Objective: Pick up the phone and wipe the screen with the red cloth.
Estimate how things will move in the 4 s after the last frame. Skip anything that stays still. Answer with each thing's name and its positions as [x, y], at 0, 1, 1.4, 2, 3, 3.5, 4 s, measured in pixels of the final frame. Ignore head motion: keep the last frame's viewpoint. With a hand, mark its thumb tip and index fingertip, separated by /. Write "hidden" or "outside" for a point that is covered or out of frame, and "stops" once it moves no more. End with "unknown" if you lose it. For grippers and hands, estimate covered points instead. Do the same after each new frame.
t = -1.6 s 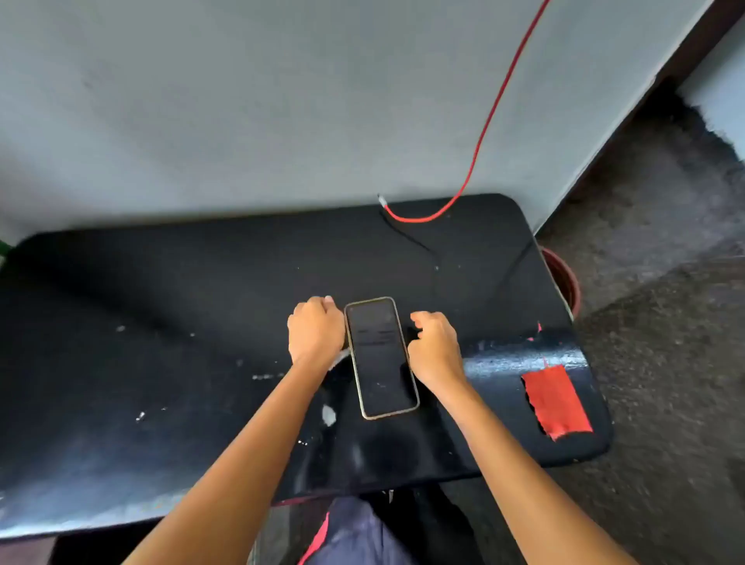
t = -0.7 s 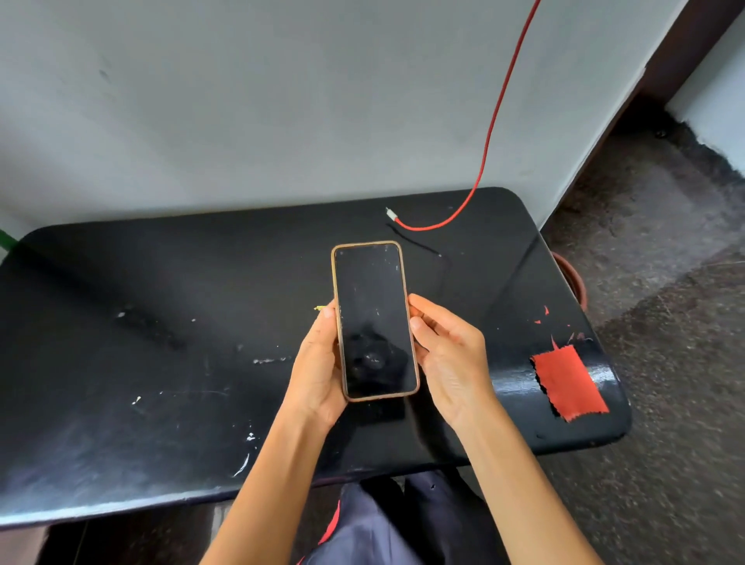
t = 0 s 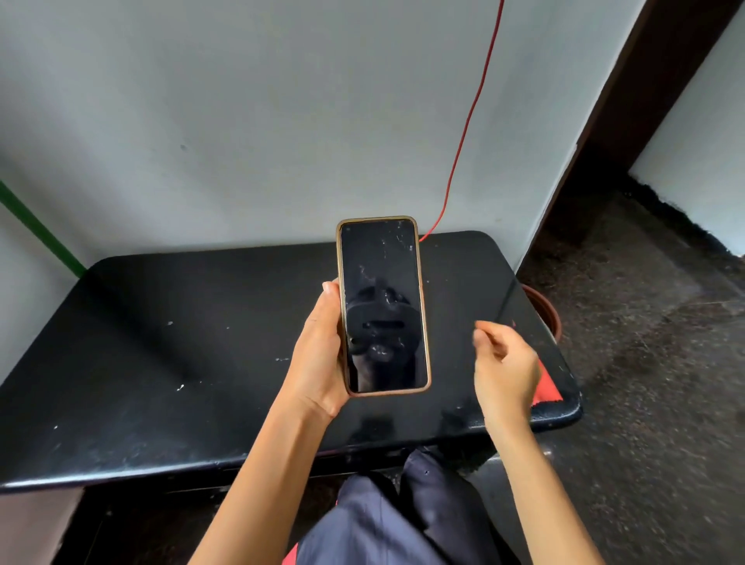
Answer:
smartphone in tan case: [383, 305] [394, 317] [387, 333] [382, 313] [384, 329] [413, 324] [375, 322]
red cloth: [546, 387] [513, 360] [476, 246] [370, 330] [384, 289] [342, 286] [372, 356]
left hand: [337, 275]/[391, 287] [348, 285]/[396, 295] [338, 295]/[391, 313] [323, 309]/[374, 313] [329, 314]/[382, 306] [343, 315]/[385, 300] [309, 285]/[366, 286]
right hand: [478, 335]/[470, 323] [515, 353]/[517, 353] [476, 253]/[474, 253] [287, 484]/[364, 340] [310, 406]/[375, 291] [261, 437]/[334, 271] [297, 529]/[360, 366]

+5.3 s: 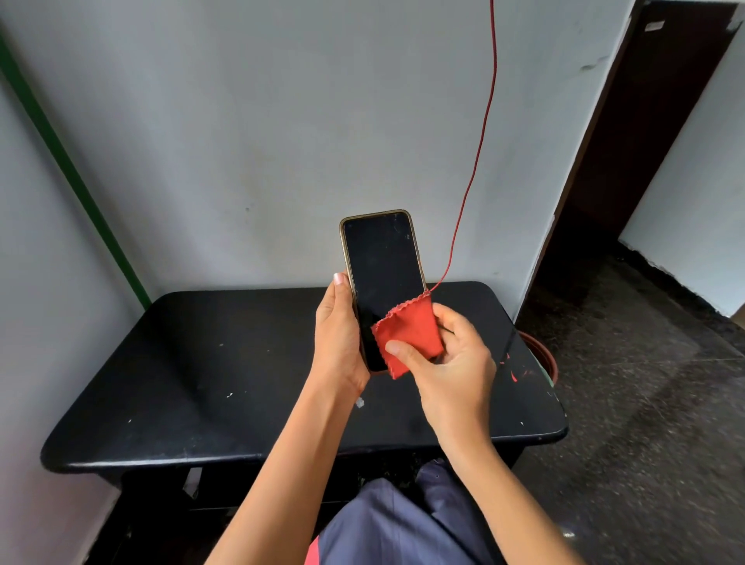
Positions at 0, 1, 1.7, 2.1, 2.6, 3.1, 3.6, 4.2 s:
smartphone in tan case: [387, 285] [390, 272] [394, 298] [393, 310] [400, 314] [396, 307] [390, 289] [395, 315]
red cloth: [409, 333] [384, 323] [393, 295] [399, 284] [376, 263] [394, 249] [377, 316] [472, 348]
left hand: [344, 271]/[381, 271] [349, 258]/[384, 269] [354, 276]/[399, 283] [358, 285]/[390, 286] [367, 291]/[392, 283] [362, 279]/[392, 276] [353, 274]/[380, 284] [360, 292]/[386, 298]
right hand: [387, 342]/[418, 306] [377, 361]/[384, 311] [394, 328]/[396, 272] [398, 313]/[404, 259] [364, 288]/[378, 235] [365, 274]/[401, 214] [345, 373]/[368, 302] [478, 347]/[463, 335]

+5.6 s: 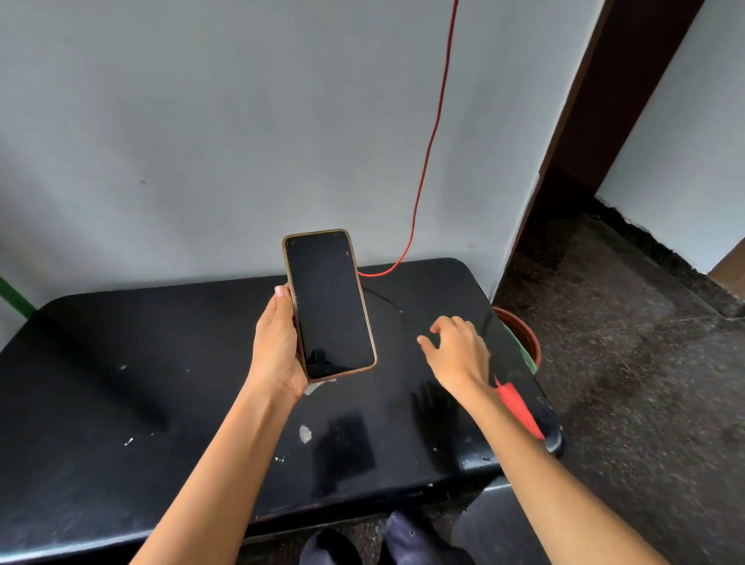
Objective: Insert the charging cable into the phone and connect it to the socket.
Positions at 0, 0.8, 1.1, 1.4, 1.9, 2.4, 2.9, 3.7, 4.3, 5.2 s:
smartphone in tan case: [329, 304] [317, 242] [318, 238] [299, 218] [298, 207] [307, 224] [299, 236] [309, 236] [335, 133] outside
red charging cable: [430, 149] [414, 198] [422, 177] [424, 135] [395, 69] [396, 37] [400, 51] [380, 42] [395, 45] hidden
left hand: [284, 281]/[318, 284] [288, 233]/[307, 230] [286, 226]/[306, 224] [257, 204]/[284, 201] [229, 190]/[269, 187] [232, 204]/[278, 202] [221, 210]/[270, 209] [251, 208]/[296, 212] [293, 113]/[326, 114] unknown
right hand: [422, 333]/[435, 328] [362, 269]/[357, 273] [373, 290]/[371, 288] [357, 267]/[343, 274] [334, 333]/[313, 350] [337, 351]/[310, 374] [330, 353]/[305, 381] [339, 359]/[313, 388] [382, 167]/[358, 197] outside

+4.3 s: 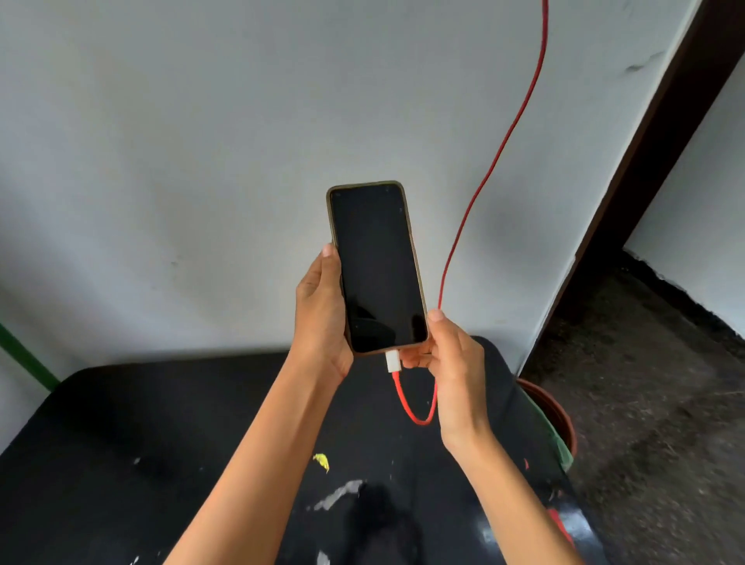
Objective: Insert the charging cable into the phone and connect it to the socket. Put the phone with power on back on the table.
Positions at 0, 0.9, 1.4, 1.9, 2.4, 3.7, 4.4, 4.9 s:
smartphone in tan case: [377, 268] outside outside outside outside hidden hidden hidden
red charging cable: [459, 233] outside outside outside outside hidden hidden hidden
left hand: [334, 245]/[368, 244] outside outside outside outside unknown
right hand: [427, 311]/[399, 336] outside outside outside outside unknown

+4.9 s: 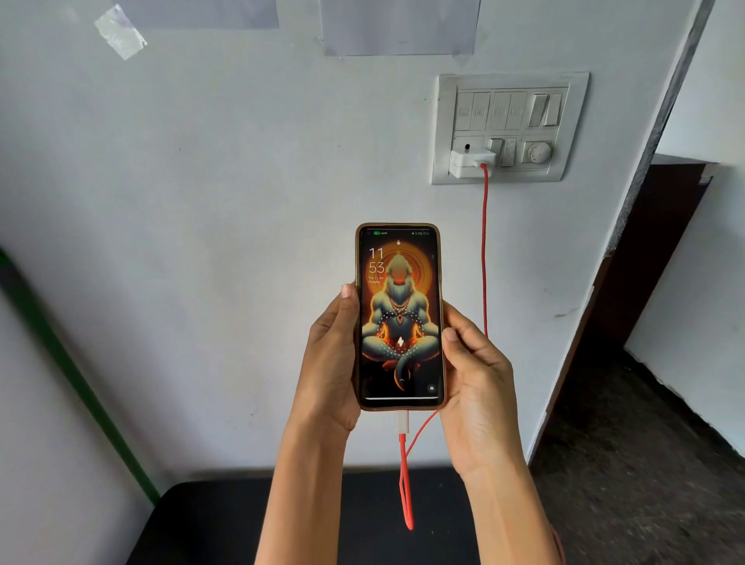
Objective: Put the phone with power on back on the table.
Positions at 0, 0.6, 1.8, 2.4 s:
smartphone in tan case: [400, 316] [397, 324] [376, 379] [382, 504]
red charging cable: [485, 320] [485, 329] [479, 341] [466, 481]
left hand: [352, 286]/[393, 289] [348, 293]/[389, 297] [346, 359]/[369, 361] [365, 491]/[378, 495]
right hand: [440, 329]/[428, 302] [437, 336]/[425, 310] [403, 387]/[393, 368] [401, 509]/[396, 500]

